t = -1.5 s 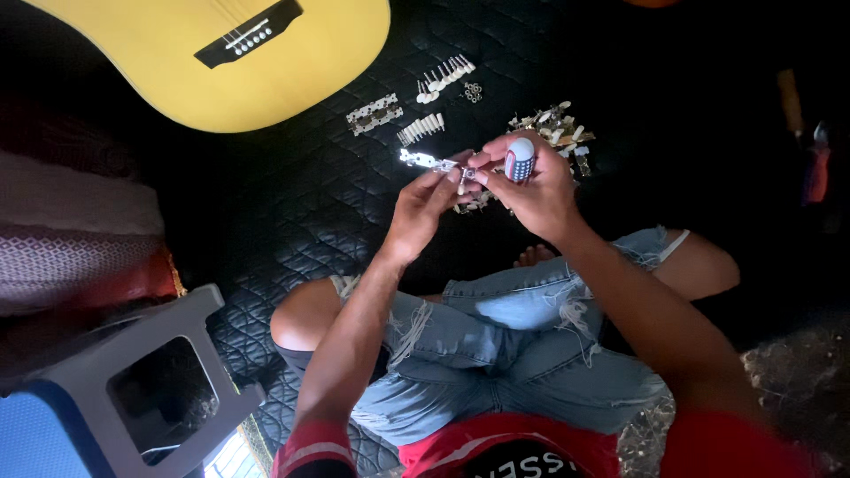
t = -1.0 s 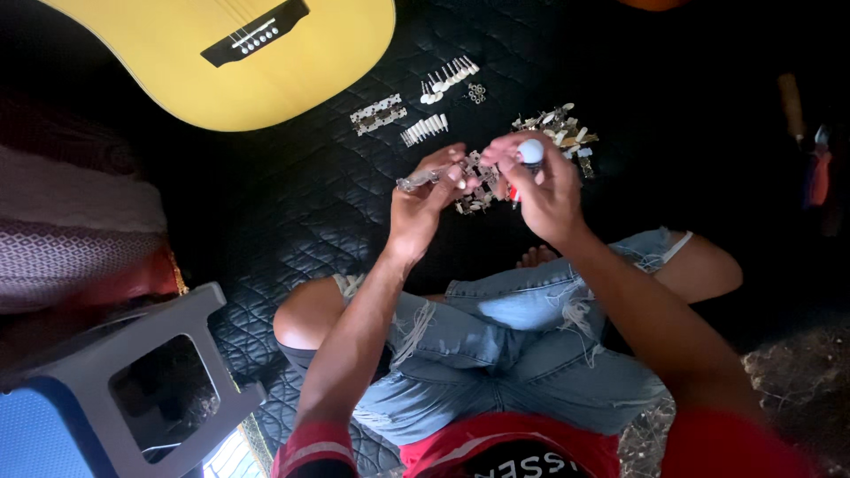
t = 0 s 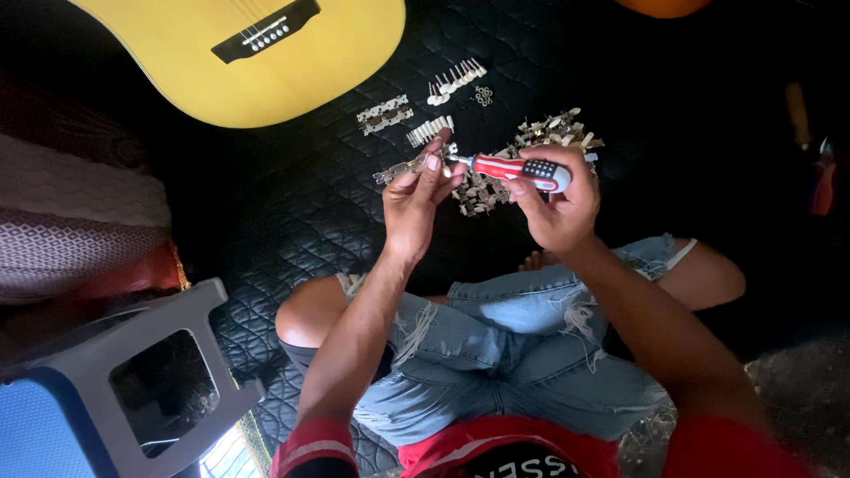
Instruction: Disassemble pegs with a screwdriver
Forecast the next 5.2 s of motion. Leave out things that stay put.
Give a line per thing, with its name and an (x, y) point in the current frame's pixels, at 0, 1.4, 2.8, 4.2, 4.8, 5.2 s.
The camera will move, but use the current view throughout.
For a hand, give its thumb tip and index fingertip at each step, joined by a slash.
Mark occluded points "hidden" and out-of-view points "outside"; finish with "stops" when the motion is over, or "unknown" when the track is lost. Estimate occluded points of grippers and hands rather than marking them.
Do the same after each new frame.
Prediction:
flag-patterned screwdriver: (515, 170) (493, 176) (497, 186) stops
right hand: (521, 178)/(531, 151) (501, 184)/(498, 163) (498, 190)/(510, 161) (489, 191)/(503, 156) (493, 192)/(512, 152) (486, 190)/(505, 157)

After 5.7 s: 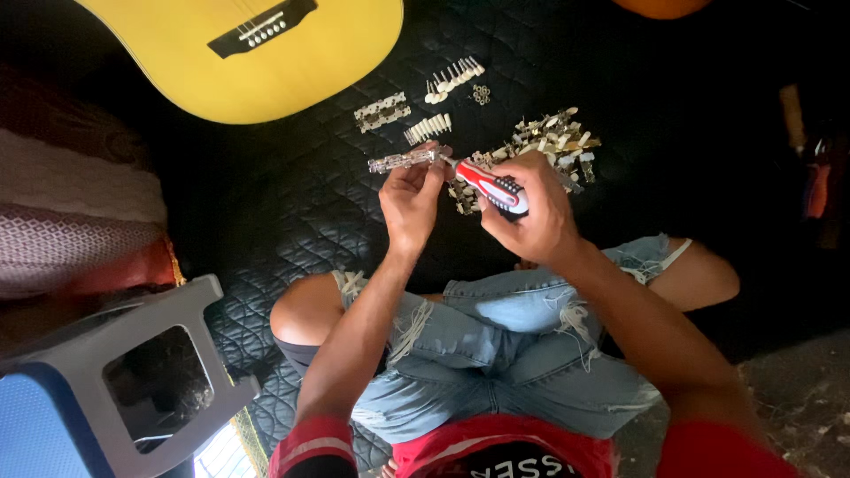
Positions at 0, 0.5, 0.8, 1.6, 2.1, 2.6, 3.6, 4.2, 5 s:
flag-patterned screwdriver: (490, 186) (561, 171) (523, 185) (516, 198) (513, 197) stops
metal tuner plate with white peg: (409, 161) (422, 159) (444, 170) (449, 175) stops
left hand: (439, 164)/(433, 146) (449, 165)/(447, 148) (461, 170)/(473, 166) (470, 178)/(482, 177) (472, 179)/(484, 182) (476, 180)/(487, 177) (475, 179)/(484, 186) (465, 175)/(479, 177) (470, 180)/(485, 189)
right hand: (486, 194)/(497, 167) (550, 172)/(552, 155) (494, 174)/(503, 168) (486, 180)/(489, 173) (483, 180)/(487, 172) (484, 183)/(487, 176) (484, 186)/(482, 178) (489, 181)/(486, 170) (482, 184)/(482, 175)

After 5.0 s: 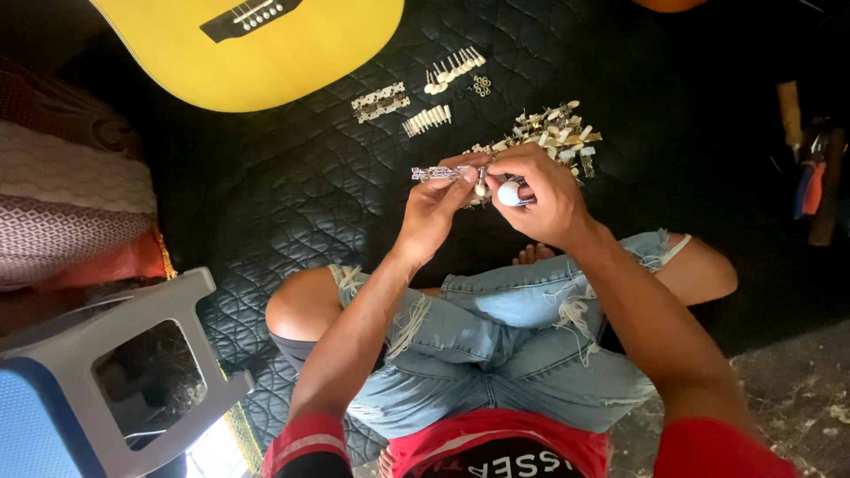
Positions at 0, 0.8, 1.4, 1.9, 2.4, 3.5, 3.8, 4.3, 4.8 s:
flag-patterned screwdriver: (513, 194) (546, 189) (529, 179) (522, 184) (505, 193) (474, 200) (475, 203) (483, 194) (483, 202)
metal tuner plate with white peg: (450, 173) (430, 162) (424, 157) (416, 160) (404, 163) (397, 164) (400, 163) stops
left hand: (473, 173)/(488, 182) (448, 160)/(464, 160) (447, 163)/(451, 141) (448, 165)/(448, 149) (438, 165)/(429, 150) (428, 159)/(416, 150) (428, 162)/(419, 154) (431, 160)/(421, 152) (438, 162)/(427, 150)
right hand: (486, 177)/(487, 169) (533, 171)/(525, 158) (518, 178)/(544, 160) (518, 187)/(540, 166) (499, 199)/(518, 175) (466, 219)/(484, 189) (465, 224)/(480, 189) (473, 220)/(495, 175) (475, 211)/(492, 187)

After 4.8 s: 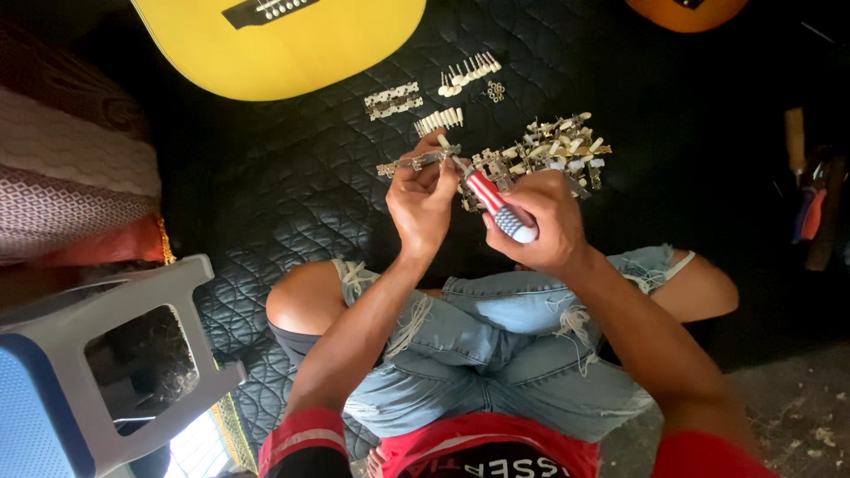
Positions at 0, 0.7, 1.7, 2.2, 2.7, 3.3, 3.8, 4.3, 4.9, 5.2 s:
flag-patterned screwdriver: (497, 204) (580, 187) (545, 189) (549, 181) (550, 180) (549, 184) (544, 185) (551, 174) (549, 186) (542, 189)
metal tuner plate with white peg: (420, 161) (436, 157) (472, 189) (483, 200) (487, 203) (489, 201) (477, 196) stops
left hand: (453, 162)/(442, 149) (465, 165)/(463, 147) (491, 185)/(490, 171) (489, 189)/(493, 179) (492, 190)/(495, 184) (494, 191)/(497, 178) (495, 186)/(491, 170) (497, 187)/(495, 173) (502, 191)/(498, 175) (501, 192)/(494, 165)
right hand: (488, 212)/(508, 190) (548, 186)/(566, 172) (505, 183)/(527, 177) (510, 181)/(532, 171) (515, 183)/(532, 169) (519, 180)/(535, 166) (511, 175)/(530, 172) (513, 182)/(531, 169) (518, 178)/(534, 170) (516, 175)/(528, 174)

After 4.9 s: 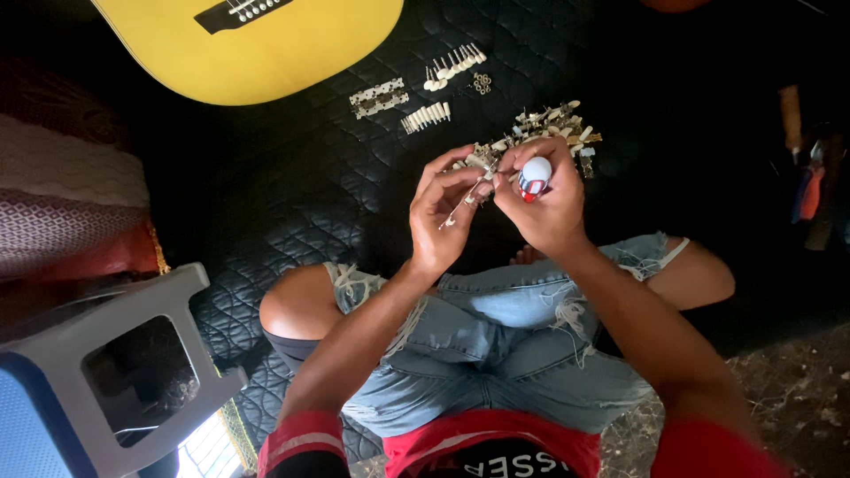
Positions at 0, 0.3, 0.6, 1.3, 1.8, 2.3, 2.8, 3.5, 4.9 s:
flag-patterned screwdriver: (534, 179) (526, 183) (525, 183) (521, 186) (516, 190) (524, 177) (508, 186) (507, 179) (510, 175)
metal tuner plate with white peg: (469, 195) (468, 194) (457, 183) (457, 182) (456, 180) (463, 183) (454, 180) (450, 177) (449, 175)
left hand: (486, 187)/(481, 171) (485, 187)/(476, 161) (477, 180)/(474, 160) (475, 177)/(476, 158) (475, 176)/(475, 157) (482, 180)/(481, 159) (483, 179)/(480, 158) (477, 174)/(474, 154) (467, 157)/(467, 146)
right hand: (502, 173)/(517, 164) (499, 170)/(511, 169) (498, 170)/(510, 170) (489, 164)/(507, 168) (489, 162)/(507, 173) (499, 166)/(514, 158) (487, 166)/(497, 171) (483, 161)/(499, 161) (483, 148)/(503, 137)

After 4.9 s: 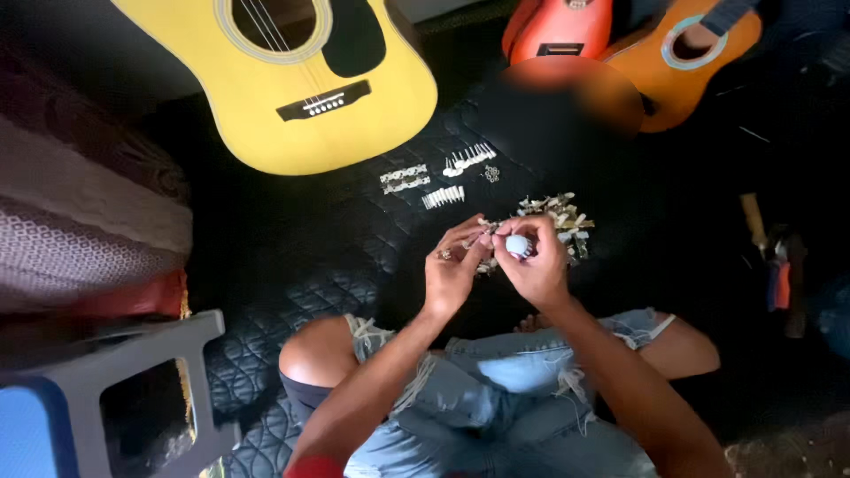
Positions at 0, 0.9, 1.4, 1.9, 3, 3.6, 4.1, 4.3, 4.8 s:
left hand: (484, 229)/(484, 221) (484, 239)/(484, 226) (486, 242)/(483, 227) stops
right hand: (497, 223)/(515, 216) (503, 231)/(511, 233) (498, 237)/(514, 235) (504, 233)/(517, 235) (499, 234)/(517, 239) stops

